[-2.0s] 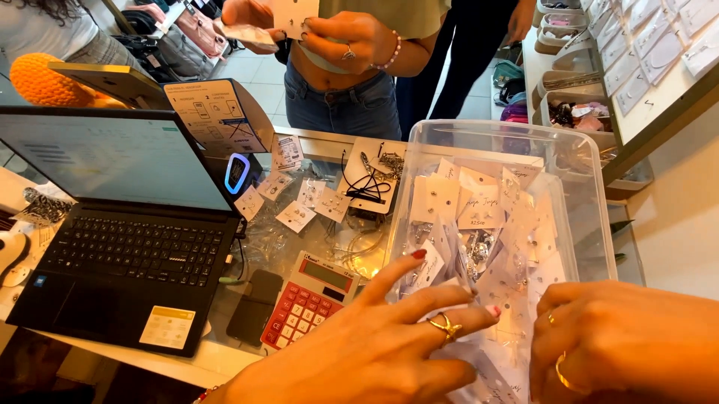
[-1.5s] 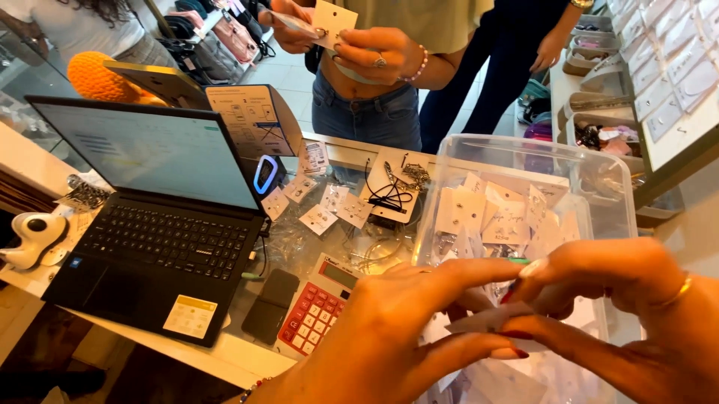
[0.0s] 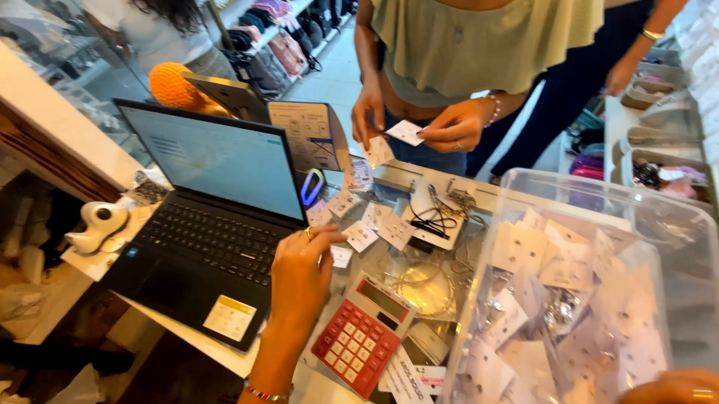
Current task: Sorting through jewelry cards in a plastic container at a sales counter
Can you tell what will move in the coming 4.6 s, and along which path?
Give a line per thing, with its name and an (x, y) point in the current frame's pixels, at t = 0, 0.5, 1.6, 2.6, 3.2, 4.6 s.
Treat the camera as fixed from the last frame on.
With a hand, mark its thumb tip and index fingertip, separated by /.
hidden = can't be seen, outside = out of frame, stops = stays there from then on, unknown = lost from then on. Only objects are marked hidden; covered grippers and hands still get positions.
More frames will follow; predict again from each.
large earring card with script logo and price sticker: hidden hidden (561, 399) (578, 372) stops
left hand: (323, 258)/(344, 241) outside outside outside outside outside

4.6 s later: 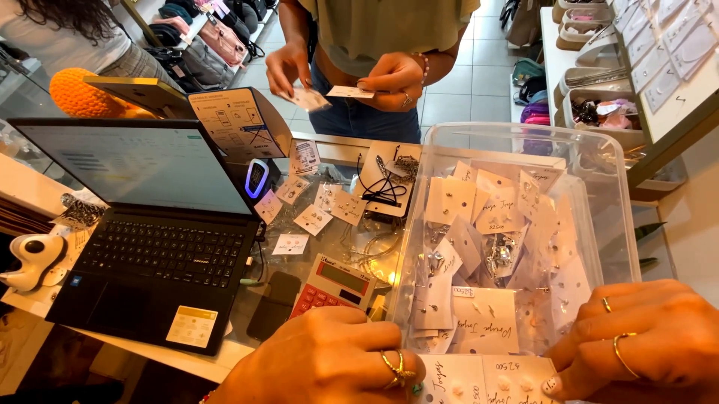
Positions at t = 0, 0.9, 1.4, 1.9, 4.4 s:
large earring card with script logo and price sticker: (484, 320) (484, 320) (471, 309) (489, 299) (489, 299)
left hand: (415, 393)/(403, 379) outside outside outside/(550, 401) (308, 247)/(288, 235)
right hand: (559, 392)/(568, 392) outside/(529, 399) outside/(499, 365) outside/(535, 390) (655, 321)/(663, 276)

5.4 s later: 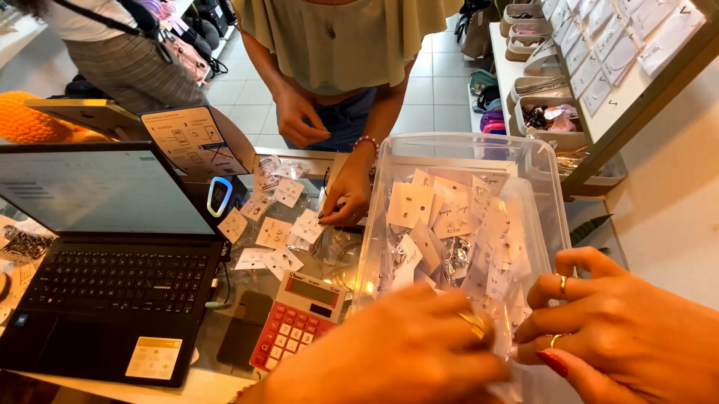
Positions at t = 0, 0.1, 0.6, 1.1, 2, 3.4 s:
left hand: (497, 393)/(486, 368) (488, 389)/(516, 375) (468, 382)/(492, 368) (454, 393)/(452, 387) (471, 393)/(468, 344) (433, 303)/(444, 278)
right hand: (542, 351)/(517, 364) (532, 349)/(513, 360) (520, 336)/(546, 351) (508, 350)/(562, 365) (529, 360)/(564, 403) (497, 347)/(483, 335)

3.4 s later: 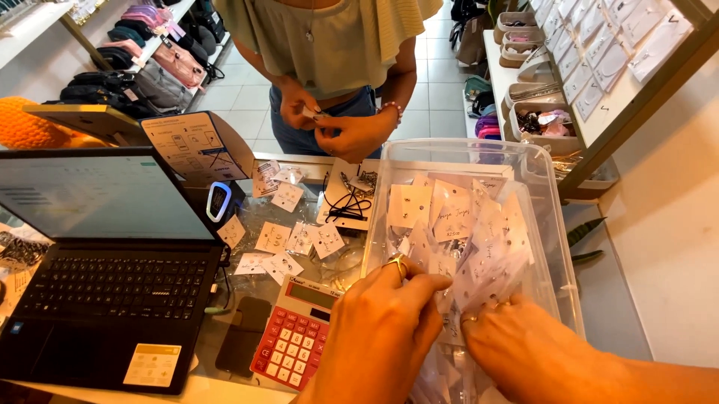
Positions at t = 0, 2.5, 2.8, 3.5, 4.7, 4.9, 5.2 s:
left hand: (434, 305)/(445, 280) (232, 301)/(219, 288) (233, 261)/(227, 255) (423, 314)/(425, 305) (425, 373)/(410, 350) (422, 375)/(411, 353) (424, 378)/(415, 353)

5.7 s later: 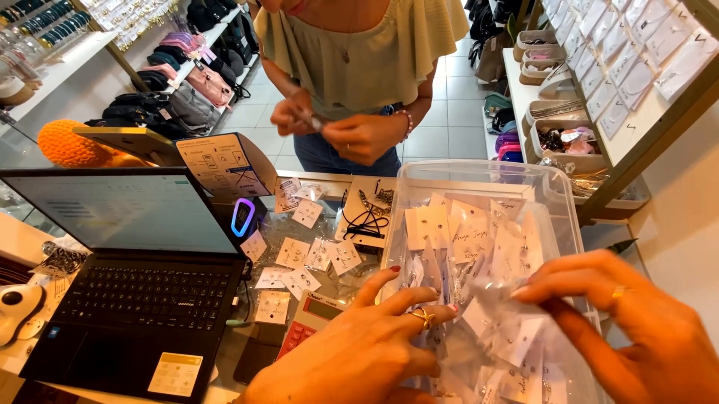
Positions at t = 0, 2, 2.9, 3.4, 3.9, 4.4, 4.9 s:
cream earring card in clear sleeve: (500, 314) (255, 336) (250, 344) stops
card with silver crescent earrings: hidden hidden hidden hidden hidden (430, 363) (438, 334)
left hand: (436, 402)/(430, 382) (219, 348)/(230, 339) outside outside outside outside outside

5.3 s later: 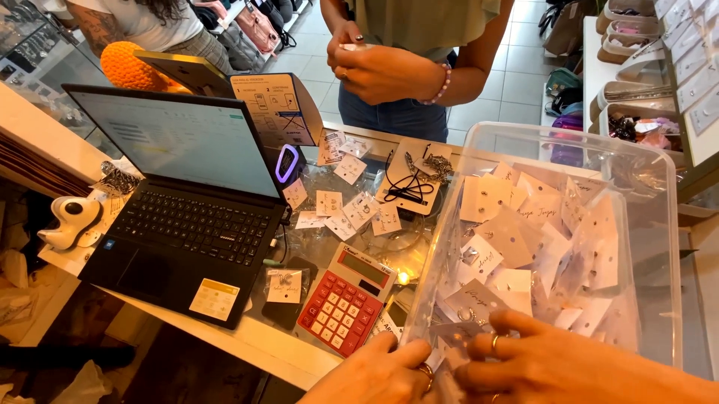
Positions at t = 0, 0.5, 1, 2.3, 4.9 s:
left hand: outside/(413, 400) outside outside unknown
right hand: outside/(471, 400) outside/(491, 394) outside/(493, 391) (485, 311)/(444, 256) unknown

